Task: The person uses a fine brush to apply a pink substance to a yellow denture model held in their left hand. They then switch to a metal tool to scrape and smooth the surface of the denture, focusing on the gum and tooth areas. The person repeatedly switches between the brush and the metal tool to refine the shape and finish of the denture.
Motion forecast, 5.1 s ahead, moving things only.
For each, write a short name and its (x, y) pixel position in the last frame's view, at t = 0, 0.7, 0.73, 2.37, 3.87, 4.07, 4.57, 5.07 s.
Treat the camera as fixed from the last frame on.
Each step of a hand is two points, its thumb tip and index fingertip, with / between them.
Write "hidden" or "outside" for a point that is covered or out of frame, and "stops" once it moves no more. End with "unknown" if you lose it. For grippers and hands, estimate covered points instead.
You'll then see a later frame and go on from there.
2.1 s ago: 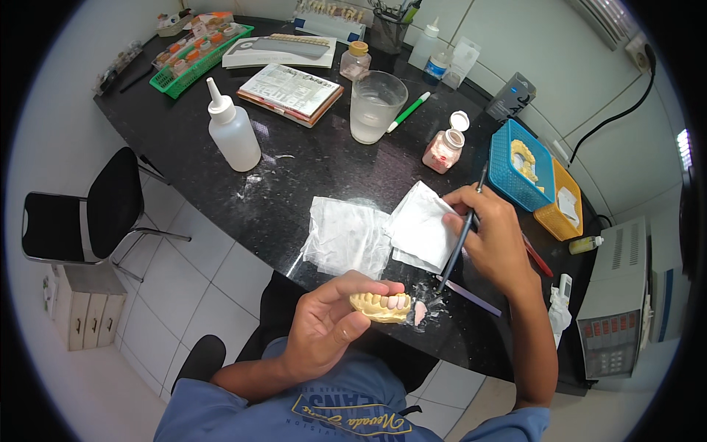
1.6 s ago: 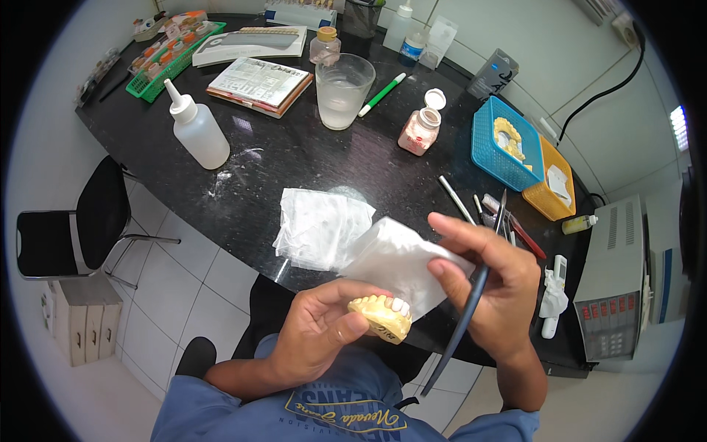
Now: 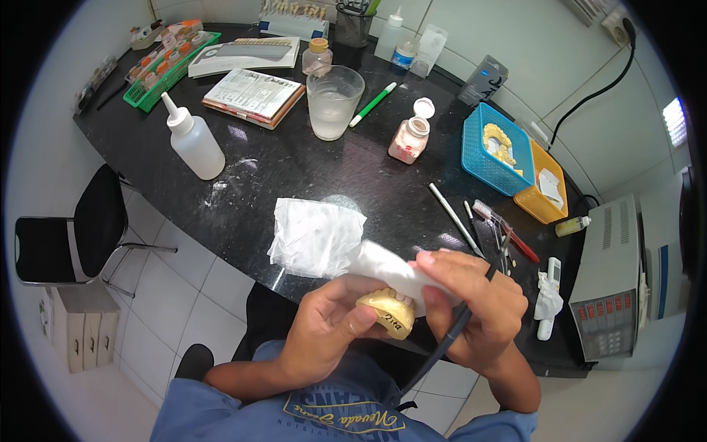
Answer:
yellow denture model: (388, 312) (397, 310) (399, 313) (410, 315) (407, 307) (405, 297) (401, 288) (407, 297)
dark-handled fine brush: (453, 329) (461, 337) (453, 338) (487, 342) (539, 278) (470, 242) (428, 240) (428, 240)
folded white tissue: (392, 272) (421, 217) stops
grey metal scalpel tool: (455, 219) (455, 219) (455, 219) (455, 219) (455, 219) (455, 219) (457, 213) (500, 291)
left hand: (369, 311)/(385, 285) (388, 330)/(396, 295) (388, 333)/(399, 296) (413, 336)/(413, 284) (403, 326)/(410, 272) (401, 310)/(406, 261) (396, 299)/(402, 257) (403, 308)/(407, 266)
right hand: (426, 282)/(424, 257) (410, 331)/(425, 285) (401, 340)/(418, 293) (467, 332)/(472, 325) (497, 284)/(502, 272) (480, 276)/(481, 253) (473, 246)/(473, 228) (490, 317)/(505, 308)

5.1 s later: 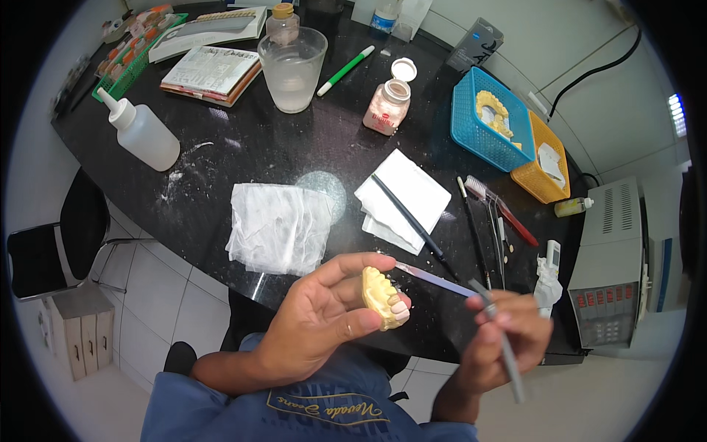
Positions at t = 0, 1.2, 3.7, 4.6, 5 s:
grey metal scalpel tool: (500, 337) (449, 360) (445, 355) (446, 355) (453, 353)
left hand: (377, 315)/(385, 258) (390, 325)/(388, 269) stops
right hand: (483, 322)/(502, 311) (433, 349)/(450, 333) (422, 343)/(442, 331) (421, 344)/(442, 332) (436, 344)/(451, 331)

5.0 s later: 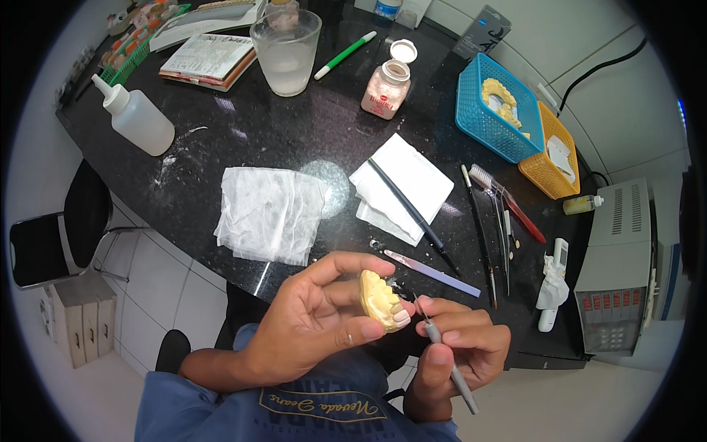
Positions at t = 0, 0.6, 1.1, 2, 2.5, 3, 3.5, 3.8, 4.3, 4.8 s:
grey metal scalpel tool: (446, 357) (437, 353) stops
right hand: (430, 345)/(448, 331) (416, 338)/(440, 325) (410, 339)/(435, 326) (408, 337)/(435, 327) stops

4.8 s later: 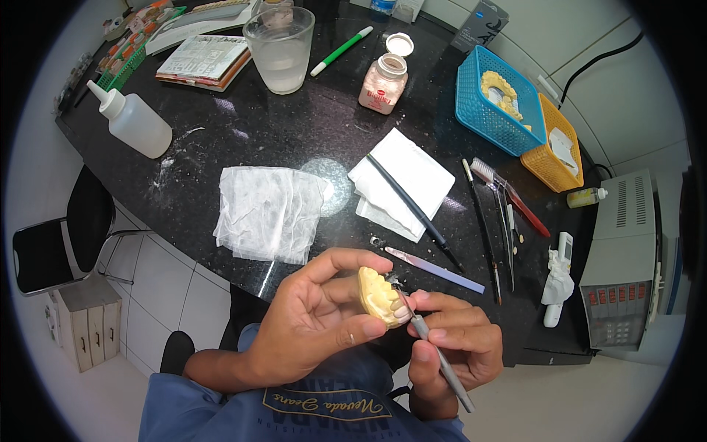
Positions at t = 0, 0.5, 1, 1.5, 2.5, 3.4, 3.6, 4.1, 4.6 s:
yellow denture model: hidden hidden hidden hidden (377, 298) (359, 296) (358, 292) (363, 295) (292, 297)
dark-handled fine brush: (413, 209) (413, 209) (413, 209) (413, 209) (413, 209) (413, 209) (413, 209) (515, 173) outside
grey metal scalpel tool: (436, 354) (440, 353) (437, 354) (438, 355) (465, 350) (470, 220) (462, 213) (459, 219) (459, 219)
right hand: (405, 335)/(436, 327) (412, 339)/(440, 325) (410, 338)/(436, 327) (412, 339)/(437, 327) (449, 348)/(472, 317) (481, 256)/(483, 228) (464, 243)/(464, 215) (490, 189)/(499, 172) outside

